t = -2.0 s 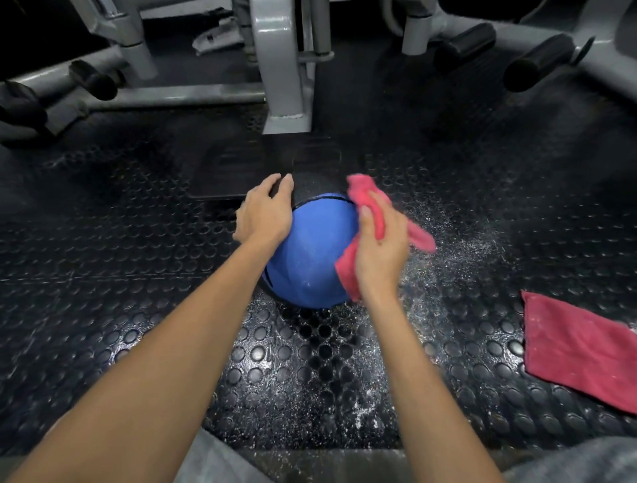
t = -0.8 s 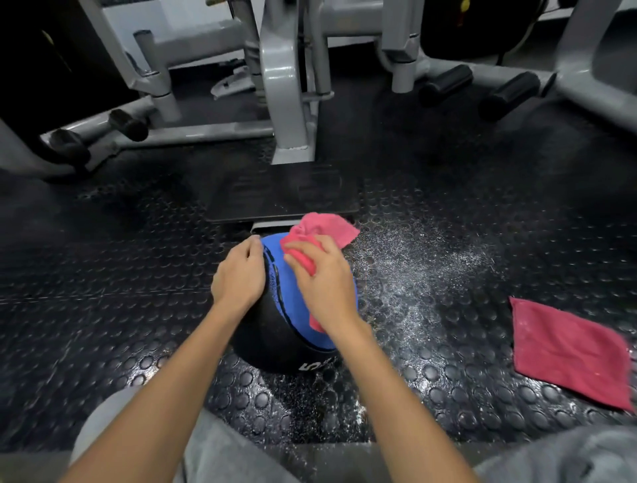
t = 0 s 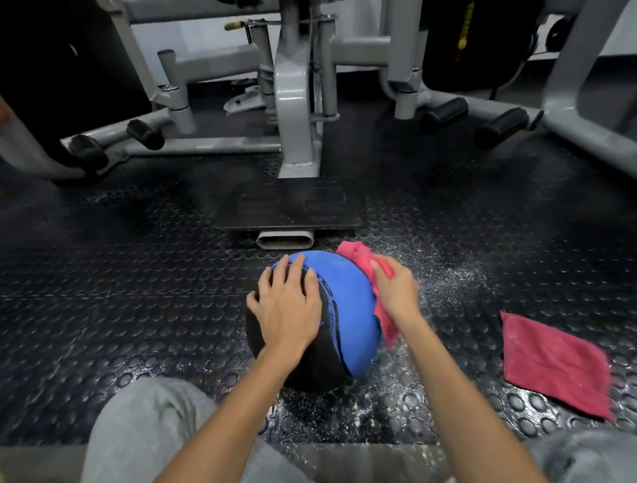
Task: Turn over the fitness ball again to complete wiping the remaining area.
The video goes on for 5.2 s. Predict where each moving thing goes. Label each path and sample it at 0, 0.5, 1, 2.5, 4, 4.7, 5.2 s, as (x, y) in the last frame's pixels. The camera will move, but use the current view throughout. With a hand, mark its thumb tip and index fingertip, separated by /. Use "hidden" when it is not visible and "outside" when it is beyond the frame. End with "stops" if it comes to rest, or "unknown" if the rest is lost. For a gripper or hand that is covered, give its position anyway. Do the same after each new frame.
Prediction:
blue and black medicine ball: (314, 321) (313, 334) (302, 326) (338, 302) (341, 279) (348, 285) (351, 286)
pink cleaning cloth: (372, 282) (433, 294) (322, 278) (377, 301) (354, 233) (396, 283) (370, 254)
left hand: (308, 269)/(300, 253) (284, 275)/(289, 261) (266, 268)/(266, 255) (337, 238)/(338, 241) (317, 224)/(321, 218) (310, 243)/(306, 229) (322, 242)/(316, 229)
right hand: (371, 264)/(367, 257) (441, 260)/(436, 251) (307, 290)/(300, 273) (356, 298)/(350, 280) (339, 231)/(333, 223) (374, 287)/(375, 269) (354, 268)/(346, 253)

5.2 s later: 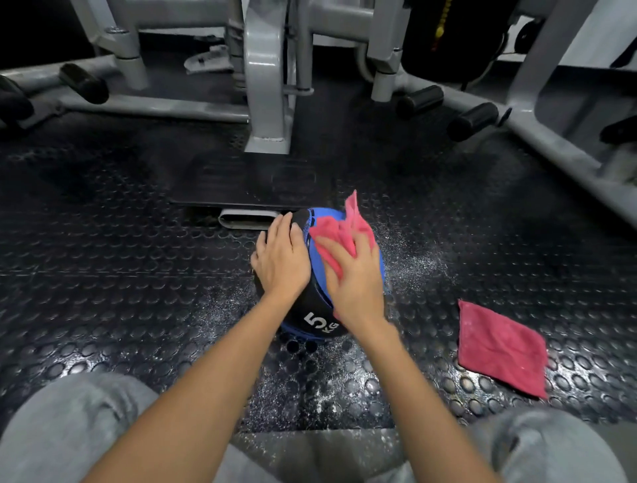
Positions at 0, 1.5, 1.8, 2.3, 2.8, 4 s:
blue and black medicine ball: (320, 272) (290, 292) (286, 313) (279, 315) (267, 312) (237, 293)
pink cleaning cloth: (342, 239) (321, 275) (332, 261) (312, 280) (367, 304) (290, 258)
left hand: (291, 224)/(285, 210) (264, 229)/(254, 221) (259, 264)/(253, 243) (263, 242)/(262, 237) (247, 237)/(247, 230) (225, 219)/(231, 216)
right hand: (324, 253)/(317, 237) (305, 288)/(302, 261) (322, 244)/(320, 231) (302, 272)/(291, 253) (362, 268)/(357, 256) (279, 250)/(280, 236)

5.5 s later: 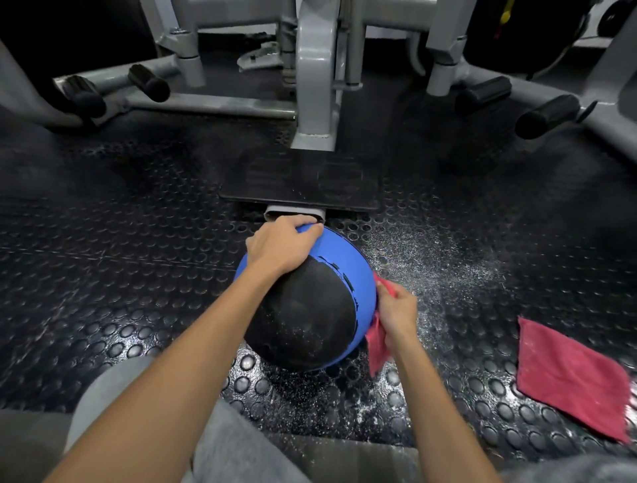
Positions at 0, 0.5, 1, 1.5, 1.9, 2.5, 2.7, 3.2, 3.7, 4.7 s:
blue and black medicine ball: (306, 297) (312, 292) (337, 287) (325, 274) (328, 273) (324, 274) (327, 272) (329, 261) (336, 247) (331, 246)
pink cleaning cloth: (379, 325) (382, 282) (352, 283) (368, 245) (390, 268) (395, 246) (356, 238) (357, 234) (371, 261) (347, 251)
left hand: (319, 219)/(316, 215) (329, 219)/(328, 219) (358, 219)/(347, 209) (324, 205)/(315, 203) (326, 203)/(319, 201) (314, 204)/(317, 210) (316, 203)/(315, 206) (326, 194)/(322, 194) (327, 186)/(335, 202) (306, 187)/(313, 179)
right hand: (376, 282)/(372, 275) (379, 269)/(378, 257) (333, 287)/(329, 271) (347, 249)/(345, 238) (395, 232)/(392, 225) (400, 211)/(399, 199) (336, 228)/(337, 213) (339, 227)/(338, 215) (356, 268)/(362, 246) (336, 258)/(326, 243)

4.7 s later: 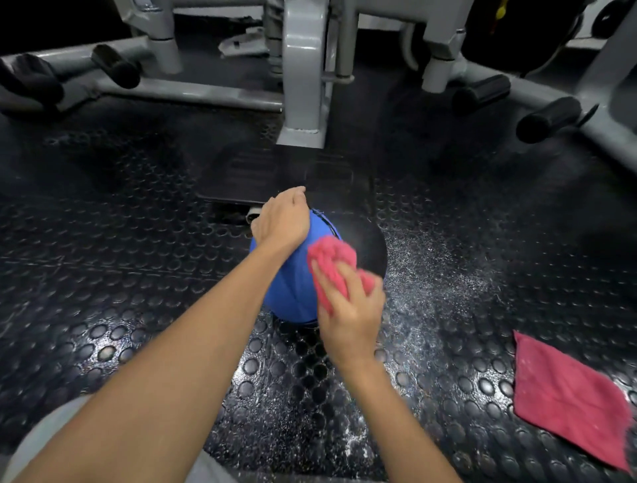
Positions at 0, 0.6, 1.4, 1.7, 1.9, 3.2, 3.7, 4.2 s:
blue and black medicine ball: (318, 261) (316, 267) (312, 350) (316, 351) (313, 353) (344, 385) (322, 337) (288, 300)
pink cleaning cloth: (336, 268) (347, 270) (389, 315) (318, 345) (285, 395) (439, 327) (428, 374) (322, 254)
left hand: (291, 193)/(299, 184) (290, 198)/(298, 188) (280, 262)/(288, 252) (289, 254)/(298, 249) (290, 258)/(299, 248) (321, 277)/(321, 247) (308, 256)/(301, 233) (275, 231)/(277, 212)
right hand: (323, 276)/(312, 259) (332, 277)/(331, 248) (381, 273)/(371, 264) (293, 369)/(294, 364) (278, 421)/(276, 421) (445, 287)/(436, 270) (429, 329)/(420, 323) (305, 241)/(303, 223)

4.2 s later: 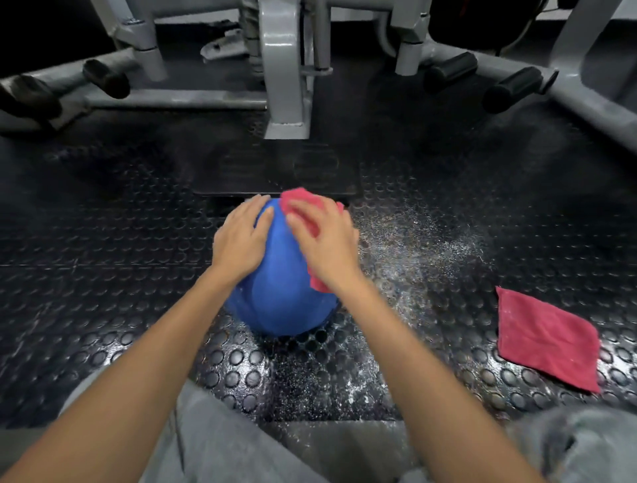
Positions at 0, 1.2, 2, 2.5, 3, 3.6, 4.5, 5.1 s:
blue and black medicine ball: (284, 268) (308, 242) (307, 248) (290, 288) (277, 298) (284, 291) (298, 304) (300, 301)
pink cleaning cloth: (309, 222) (305, 257) (349, 299) (311, 265) (346, 312) (351, 327) (430, 303) (355, 258)
left hand: (267, 209)/(267, 194) (290, 180)/(295, 174) (287, 188)/(294, 182) (263, 207)/(250, 214) (252, 226)/(241, 226) (270, 218)/(251, 212) (287, 232)/(283, 218) (283, 234)/(295, 222)
right hand: (292, 211)/(290, 197) (294, 277)/(287, 264) (337, 296)/(333, 281) (294, 261)/(286, 248) (354, 272)/(352, 260) (364, 286)/(359, 277) (437, 261)/(433, 254) (346, 237)/(340, 231)

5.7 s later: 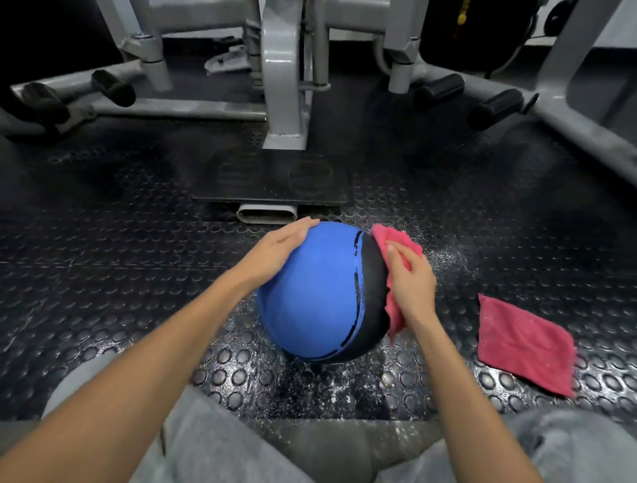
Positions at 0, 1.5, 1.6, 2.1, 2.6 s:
blue and black medicine ball: (324, 292) (333, 278) (331, 282) (337, 284) (337, 283)
pink cleaning cloth: (396, 269) (386, 232) (383, 236) (436, 312) (417, 344)
left hand: (309, 230)/(323, 218) (295, 234)/(299, 224) (311, 222)/(305, 210) (338, 223)/(331, 210) (329, 226)/(331, 211)
right hand: (389, 245)/(385, 238) (382, 214)/(378, 205) (381, 218)/(375, 210) (427, 256)/(429, 243) (353, 233)/(351, 215)

